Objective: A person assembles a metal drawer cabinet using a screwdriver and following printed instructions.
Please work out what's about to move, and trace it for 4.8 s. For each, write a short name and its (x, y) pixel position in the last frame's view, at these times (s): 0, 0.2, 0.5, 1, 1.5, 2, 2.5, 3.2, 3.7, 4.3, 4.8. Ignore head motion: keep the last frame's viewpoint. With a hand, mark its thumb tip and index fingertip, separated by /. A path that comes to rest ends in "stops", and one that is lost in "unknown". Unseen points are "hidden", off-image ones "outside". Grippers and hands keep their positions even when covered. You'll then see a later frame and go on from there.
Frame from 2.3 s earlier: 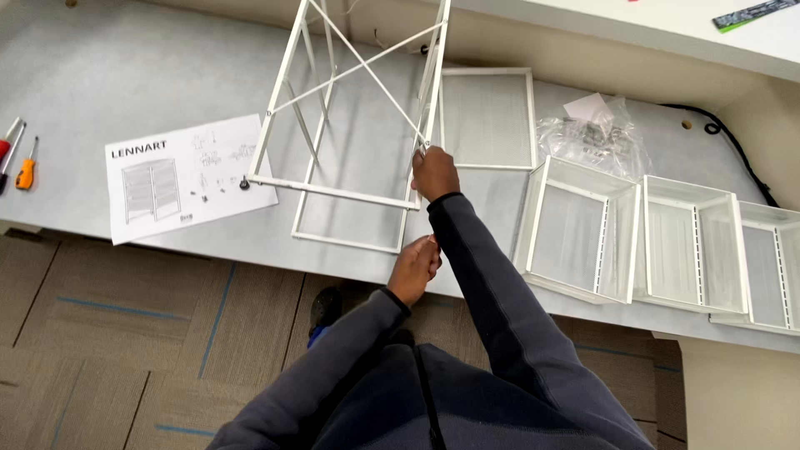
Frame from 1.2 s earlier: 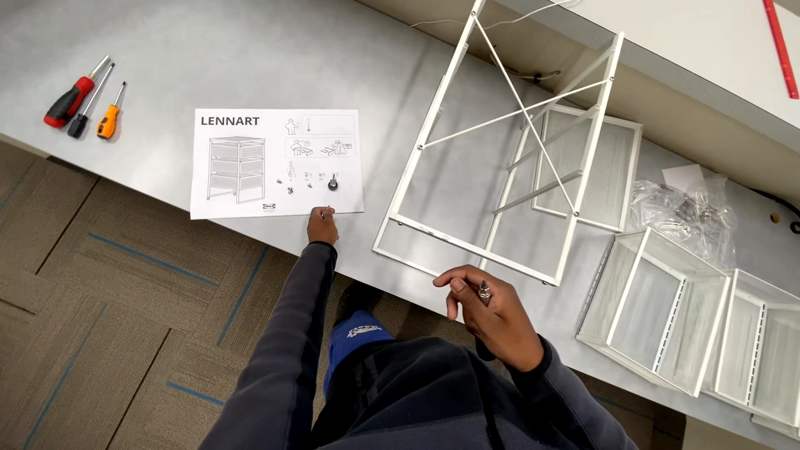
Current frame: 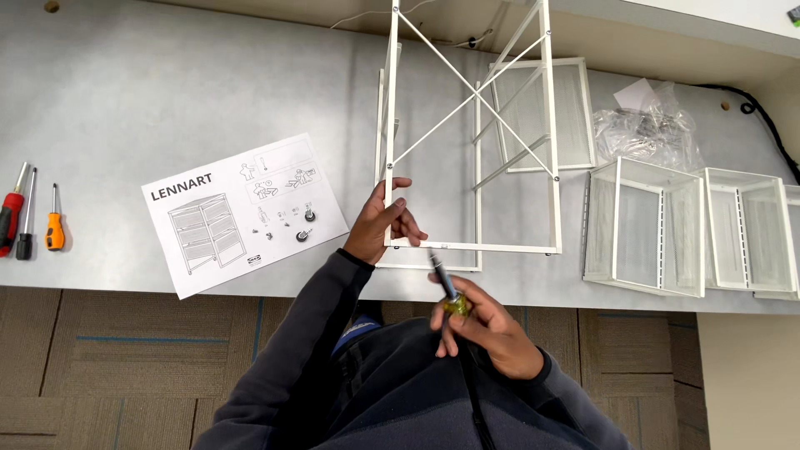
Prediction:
black and yellow screwdriver: (455, 304) (471, 277) (469, 224) (435, 157) (416, 156) (411, 151) (402, 152) (405, 137) (407, 132) (397, 136) (398, 129)
white metal cabinet frame: (465, 115) (465, 120) (466, 130) (460, 125) (463, 131) stops
left hand: (405, 200)/(411, 186) (403, 207)/(411, 185) (407, 219)/(413, 199) (410, 216)/(415, 200) (410, 215)/(416, 201) (397, 203)/(389, 187) (405, 147)/(430, 111) (439, 148)/(422, 128) (423, 146)/(424, 114) (406, 137)/(410, 104) (434, 128)/(406, 112)
right hand: (451, 317)/(433, 275) (483, 276)/(456, 242) (473, 246)/(471, 201) (432, 149)/(464, 103) (405, 153)/(419, 108) (404, 157)/(410, 125) (414, 141)/(392, 112) (389, 166)/(393, 120) (388, 157)/(396, 124) (401, 142)/(382, 117) (389, 156)/(402, 110)

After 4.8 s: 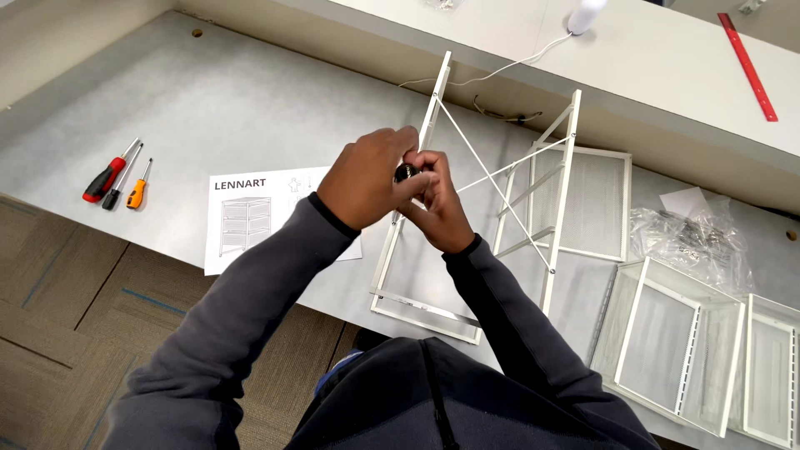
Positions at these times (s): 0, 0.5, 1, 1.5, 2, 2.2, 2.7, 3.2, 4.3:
black and yellow screwdriver: (404, 177) (412, 186) (412, 184) (426, 187) (406, 177) (409, 179) stops
left hand: (431, 183)/(410, 165) (420, 204)/(440, 169) (413, 192)/(437, 176) (424, 194)/(445, 183) (428, 185)/(407, 167) (417, 198)/(435, 178) (422, 194)/(429, 170) (422, 194)/(424, 161) (402, 227)/(400, 221)
right hand: (394, 199)/(414, 164) (399, 197)/(415, 164) (403, 201)/(412, 168) (401, 206)/(411, 176) (387, 207)/(402, 177) (402, 203)/(401, 183) (401, 205)/(411, 171) (392, 208)/(405, 162) (431, 177)/(407, 156)

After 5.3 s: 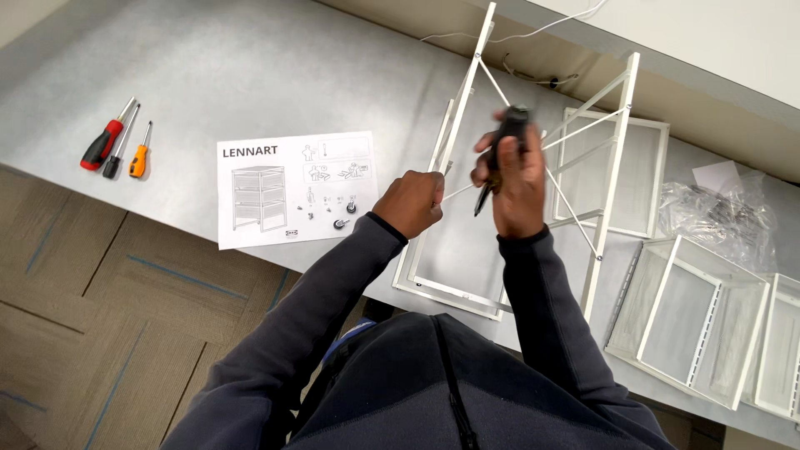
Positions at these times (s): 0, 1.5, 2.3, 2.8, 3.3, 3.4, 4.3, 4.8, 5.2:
black and yellow screwdriver: (499, 159) (566, 230) (710, 270) (693, 250) (665, 241) (668, 236) (644, 249) (646, 246) (663, 253)
left hand: (433, 203)/(432, 204) (301, 204)/(296, 202) (510, 191)/(513, 185) (587, 256)/(597, 237) (592, 253)/(601, 231) (606, 238)/(629, 211) (690, 253)/(721, 247) (697, 266)/(701, 233) (727, 288)/(728, 253)
right hand: (511, 138)/(501, 115) (606, 207)/(584, 195) (788, 280)/(744, 251) (733, 250)/(694, 230) (680, 251)/(666, 225) (678, 247)/(666, 224) (651, 243)/(611, 223) (663, 251)/(608, 230) (671, 256)/(624, 229)

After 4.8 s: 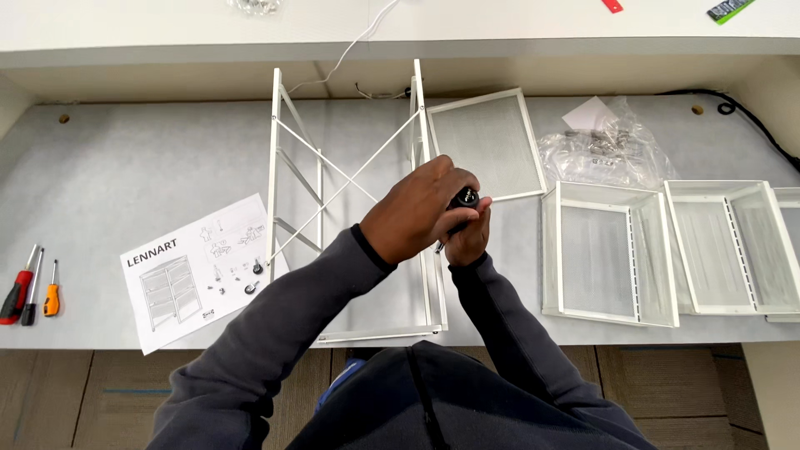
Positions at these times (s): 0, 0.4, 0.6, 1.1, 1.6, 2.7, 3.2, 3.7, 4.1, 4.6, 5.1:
black and yellow screwdriver: (459, 212) (460, 214) (455, 232) (482, 235) hidden (456, 212) stops
left hand: (477, 216)/(475, 186) (487, 228)/(488, 197) (465, 224)/(477, 208) (477, 239)/(496, 224) (464, 231)/(488, 203) (465, 228)/(483, 194) (462, 234)/(479, 211) (473, 236)/(487, 205) (466, 227)/(484, 211) (472, 230)/(480, 202) (457, 176)/(467, 178)
right hand: (487, 210)/(447, 208) (484, 213)/(447, 203) (476, 216)/(447, 196) (470, 229)/(470, 204) (471, 227)/(468, 192) (460, 230)/(460, 196) (442, 243)/(452, 196) (442, 242)/(454, 193) (450, 232)/(449, 189) (455, 244)/(454, 203) (461, 226)/(445, 207)

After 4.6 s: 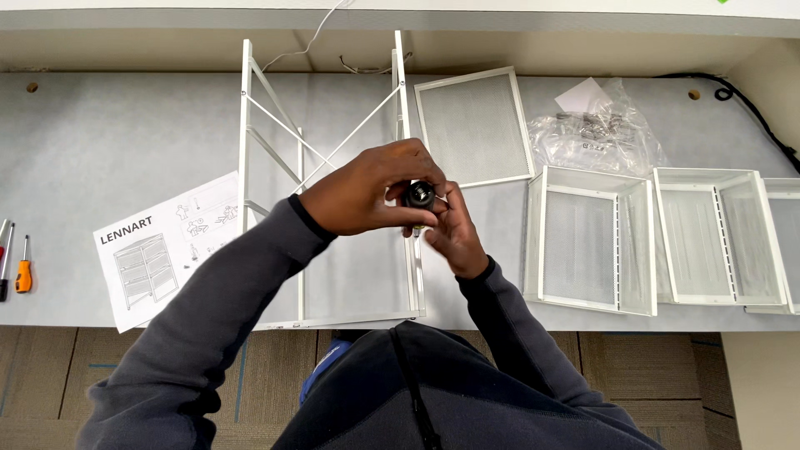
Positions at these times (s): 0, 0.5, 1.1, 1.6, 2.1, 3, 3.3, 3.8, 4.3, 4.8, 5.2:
black and yellow screwdriver: (419, 200) (425, 205) (439, 205) (423, 202) (436, 194) (421, 179) (364, 203) (332, 237) (333, 259) (360, 256) (422, 205)
left hand: (438, 221)/(447, 191) (425, 162)/(437, 165) (409, 241)/(412, 234) (416, 241)/(412, 234) (423, 236)/(414, 233) (324, 246)/(317, 238) (196, 277)/(191, 282) (240, 286)/(237, 285) (222, 264)/(216, 259) (231, 206)/(227, 197) (280, 175)/(281, 168)
right hand: (426, 234)/(429, 191) (434, 215)/(419, 194) (445, 221)/(424, 190) (445, 200)/(406, 183) (442, 205)/(428, 179) (462, 156)/(417, 162) (394, 172)/(355, 189) (355, 205)/(323, 221) (362, 234)/(328, 241) (384, 238)/(363, 225) (454, 190)/(435, 167)

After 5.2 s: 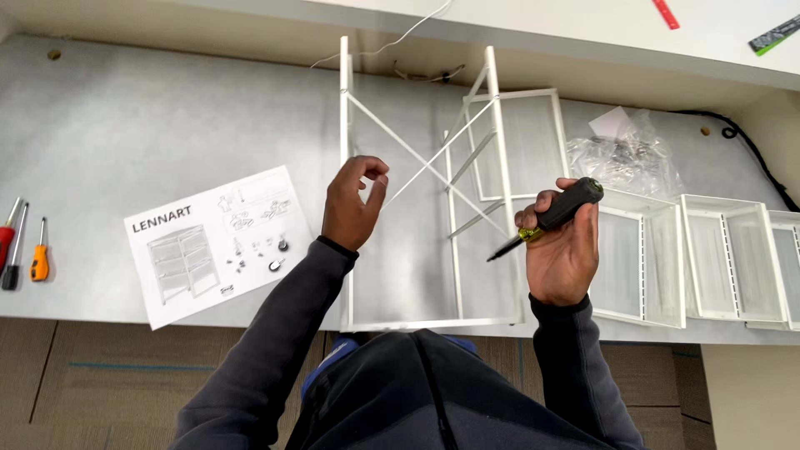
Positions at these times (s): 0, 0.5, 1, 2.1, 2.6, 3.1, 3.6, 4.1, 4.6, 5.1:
black and yellow screwdriver: (548, 219) (598, 133) (577, 81) (533, 55) (523, 48) (509, 62) (519, 45) (525, 44) (521, 51) hidden
left hand: (382, 178)/(385, 171) (419, 227)/(425, 210) (396, 232)/(401, 217) (507, 134)/(512, 108) (526, 49)/(528, 37) (536, 38)/(497, 37) (530, 55)/(541, 21) (534, 57)/(545, 23) (534, 43)/(548, 21) (538, 44)/(523, 27)
right hand: (589, 207)/(564, 184) (632, 111)/(614, 108) (608, 53)/(595, 53) (532, 36)/(528, 36) (511, 51)/(509, 47) (518, 57)/(508, 49) (520, 58)/(514, 43) (517, 62)/(506, 57) (525, 54)/(520, 29) (509, 57)/(530, 40)

